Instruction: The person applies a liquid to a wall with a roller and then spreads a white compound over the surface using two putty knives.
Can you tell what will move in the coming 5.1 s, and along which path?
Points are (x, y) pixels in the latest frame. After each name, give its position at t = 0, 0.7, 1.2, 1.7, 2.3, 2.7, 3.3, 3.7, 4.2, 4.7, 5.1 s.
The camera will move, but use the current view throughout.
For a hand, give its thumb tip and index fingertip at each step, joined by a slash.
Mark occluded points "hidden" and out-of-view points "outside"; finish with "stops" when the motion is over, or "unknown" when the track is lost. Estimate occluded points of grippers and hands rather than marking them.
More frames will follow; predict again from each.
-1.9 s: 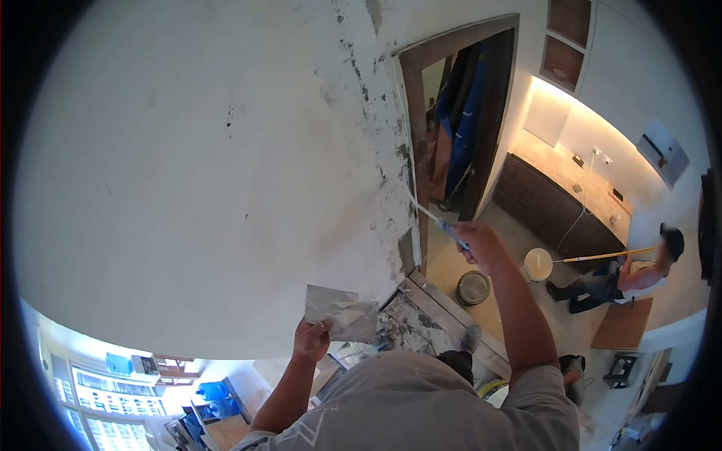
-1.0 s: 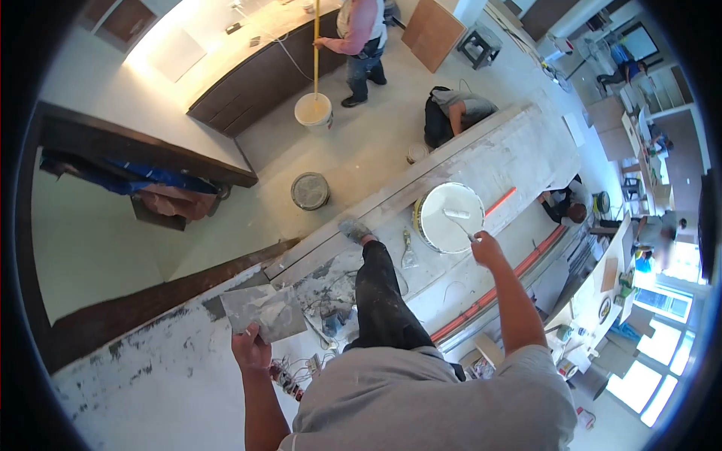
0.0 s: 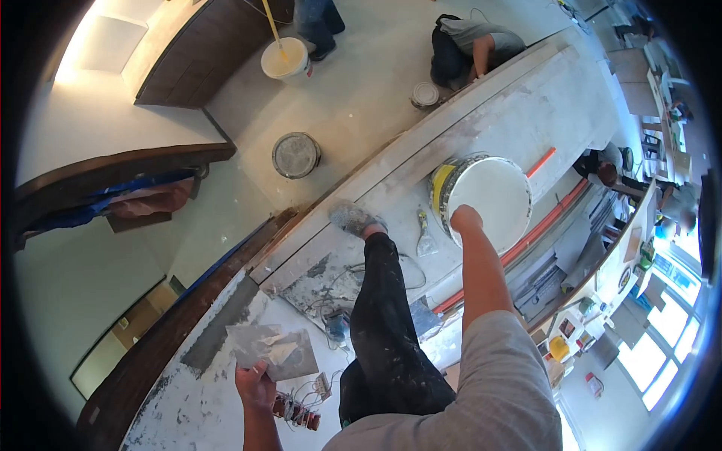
small paint roller with blue handle: (482, 236) (486, 258) (490, 273) (512, 297) (222, 427) (202, 400) (223, 349) (196, 406) (200, 396) (192, 417) (182, 440)
wide metal putty knife with compound: (281, 354) (255, 406) outside outside outside outside outside outside outside outside outside
wide metal putty knife: (248, 341) (219, 404) outside outside outside outside outside outside outside outside outside
left hand: (263, 364)/(257, 340) (240, 428)/(230, 394) outside/(213, 444) outside outside outside outside outside outside outside outside
right hand: (458, 218)/(458, 219) (495, 273)/(500, 276) (499, 287)/(499, 282) (532, 330)/(538, 311) (236, 434)/(233, 422) (205, 398)/(205, 391) (226, 344)/(226, 337) (195, 403)/(195, 396) (196, 393)/(195, 384) (185, 412)/(183, 404) (173, 438)/(170, 430)

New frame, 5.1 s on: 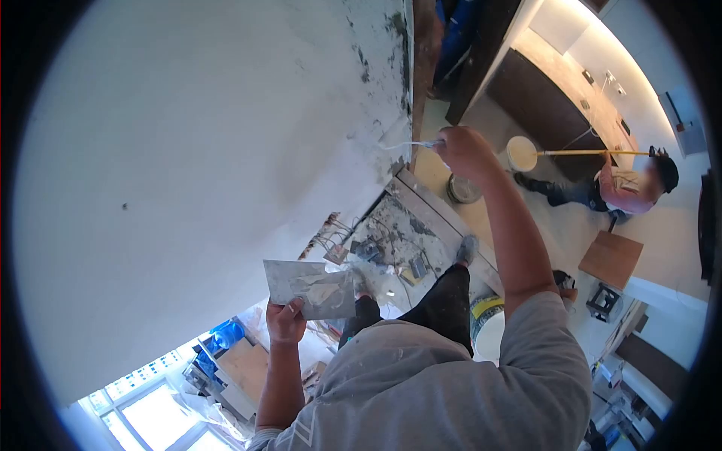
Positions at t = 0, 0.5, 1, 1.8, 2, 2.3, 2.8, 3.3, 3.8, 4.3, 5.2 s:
small paint roller with blue handle: (406, 143) (402, 168) (400, 174) (401, 176) (401, 177) (402, 178) (391, 188) (395, 182) (396, 180) (402, 176) (391, 189)
wide metal putty knife with compound: (317, 292) (344, 288) (359, 282) (359, 274) (362, 273) (360, 274) (356, 276) (356, 271) (358, 273) (352, 270) (342, 281)
wide metal putty knife: (287, 277) (320, 274) (336, 271) (337, 263) (340, 262) (338, 261) (333, 265) (332, 258) (336, 262) (324, 253) (315, 266)
left hand: (298, 300)/(293, 275) (331, 292)/(324, 274) (346, 286)/(341, 271) (347, 278)/(343, 264) (350, 278)/(346, 263) (347, 279)/(343, 263) (343, 281)/(337, 267) (343, 276)/(338, 260) (346, 279)/(340, 264) (335, 279)/(329, 257) (327, 289)/(320, 269)
right hand: (437, 146)/(442, 146) (418, 175)/(420, 176) (410, 181)/(412, 181) (412, 184)/(414, 184) (412, 185)/(413, 185) (416, 190)/(417, 189) (402, 196)/(405, 195) (408, 191)/(410, 191) (408, 186)/(410, 187) (420, 191)/(421, 188) (404, 202)/(404, 199)

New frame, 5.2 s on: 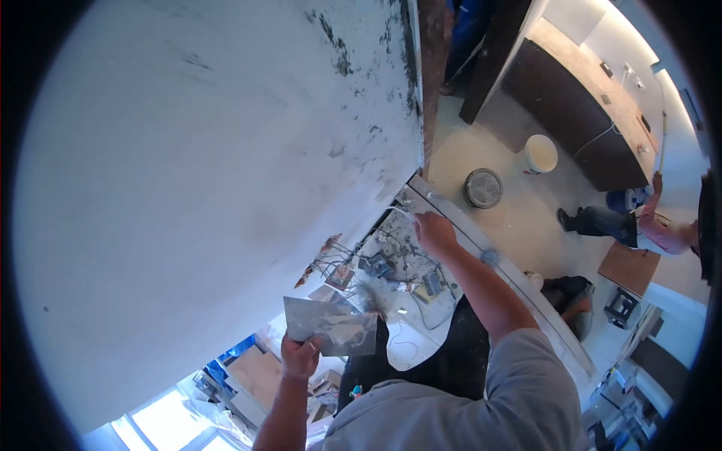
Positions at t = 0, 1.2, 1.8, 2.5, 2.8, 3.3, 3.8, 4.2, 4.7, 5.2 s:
small paint roller with blue handle: (399, 210) (408, 175) (451, 124) hidden hidden hidden hidden hidden hidden hidden
wide metal putty knife with compound: (337, 330) (304, 351) (294, 356) (294, 357) (282, 362) (286, 359) (293, 352) (291, 353) (302, 357) (309, 363)
wide metal putty knife: (305, 313) (258, 331) (249, 337) (244, 335) (228, 339) (234, 338) (243, 331) (240, 333) (243, 332) (254, 338)
left hand: (319, 341)/(311, 316) (279, 360)/(264, 336) (270, 367)/(256, 343) (268, 364)/(255, 345) (256, 368)/(240, 346) (261, 368)/(247, 345) (266, 363)/(255, 338) (267, 368)/(253, 339) (273, 368)/(257, 341) (278, 372)/(266, 345)
right hand: (415, 226)/(416, 221) (481, 185)/(481, 177) (610, 156)/(588, 131) unknown

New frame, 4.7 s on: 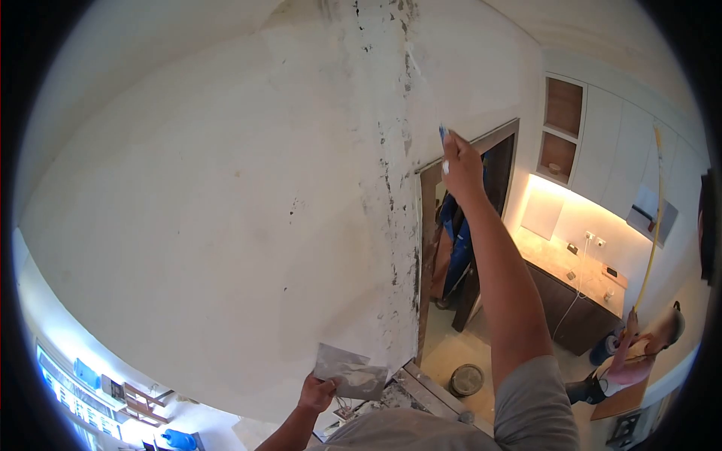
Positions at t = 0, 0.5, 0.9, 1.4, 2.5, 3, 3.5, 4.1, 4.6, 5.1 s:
small paint roller with blue handle: (426, 96) (417, 200) (423, 120) (434, 23) (405, 154) (380, 190) (369, 106) (358, 10) outside outside
wide metal putty knife with compound: (357, 377) (358, 382) (357, 382) (356, 383) (355, 381) (356, 383) (355, 381) (348, 386) (352, 389) (346, 389)
wide metal putty knife: (334, 359) (337, 363) (336, 364) (334, 366) (332, 364) (335, 366) (332, 365) (325, 370) (328, 373) (322, 375)
left hand: (339, 381)/(337, 366) (340, 384)/(339, 371) (339, 386)/(338, 372) (339, 386)/(337, 372) (337, 385)/(335, 375) (338, 390)/(338, 373) (336, 385)/(335, 373) (330, 391)/(328, 379) (335, 393)/(333, 383) (328, 397)/(326, 381)
right hand: (447, 135)/(445, 133) (444, 248)/(443, 237) (446, 158)/(444, 155) (455, 46)/(450, 52) (436, 212)/(437, 199) (417, 249)/(418, 232) (411, 165)/(412, 154) (382, 34)/(384, 55) (394, 11)/(400, 24) (414, 6)/(410, 19)

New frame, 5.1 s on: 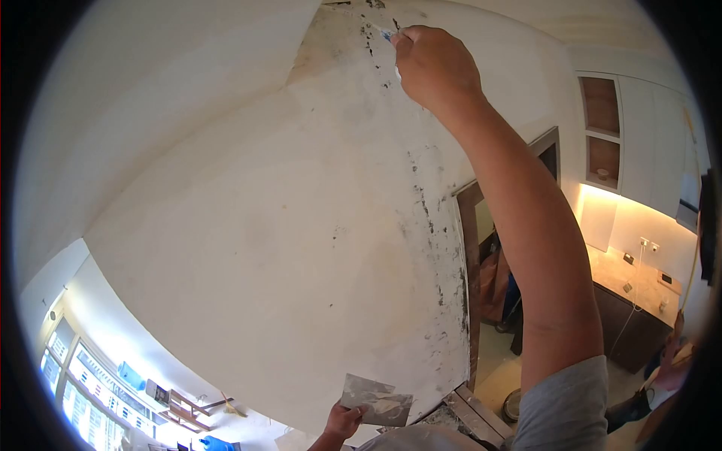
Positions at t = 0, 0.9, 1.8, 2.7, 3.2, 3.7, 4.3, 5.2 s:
small paint roller with blue handle: (375, 28) (353, 108) (392, 239) (430, 338) (444, 345) (453, 366) (448, 365) (526, 414)
wide metal putty knife with compound: (382, 404) (386, 398) (393, 399) (380, 402) (374, 404) (378, 403) (378, 403) (418, 395)
wide metal putty knife: (361, 389) (365, 380) (373, 380) (360, 385) (354, 389) (359, 389) (360, 387) (409, 373)
left hand: (364, 409)/(364, 395) (369, 398)/(368, 388) (375, 401)/(379, 389) (362, 403)/(363, 390) (357, 408)/(356, 393) (362, 406)/(362, 391) (363, 405)/(363, 391) (405, 391)/(408, 377)
right hand: (397, 43)/(402, 54) (397, 152)/(403, 153) (433, 291)/(434, 272) (463, 368)/(463, 355) (470, 369)/(469, 356) (477, 380)/(476, 373) (463, 373)/(465, 374) (530, 437)/(531, 440)

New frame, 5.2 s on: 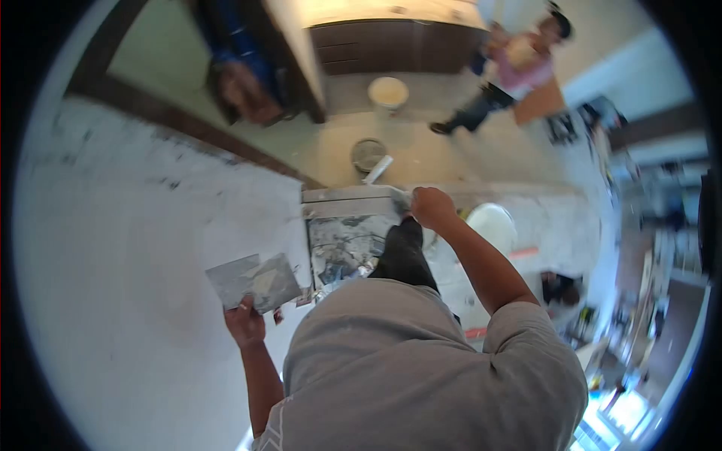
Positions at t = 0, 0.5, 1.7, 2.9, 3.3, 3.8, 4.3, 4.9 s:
small paint roller with blue handle: (386, 184) (498, 254) hidden hidden hidden hidden hidden hidden
wide metal putty knife with compound: (264, 283) (313, 229) (225, 363) (174, 355) (197, 378) (178, 354) (205, 330) (217, 317)
wide metal putty knife: (231, 278) (282, 209) (218, 381) (206, 410) (202, 420) (215, 450) hidden hidden
left hand: (250, 298)/(236, 280) (292, 236)/(285, 209) (235, 382)/(225, 372) (222, 416)/(214, 412) (220, 425)/(207, 424) outside unknown
right hand: (416, 201)/(420, 202) (502, 264)/(506, 266) (294, 275)/(283, 265) (156, 337)/(157, 344) (173, 365)/(182, 371) (159, 344)/(163, 346) (185, 317)/(188, 324) (201, 305)/(202, 314)

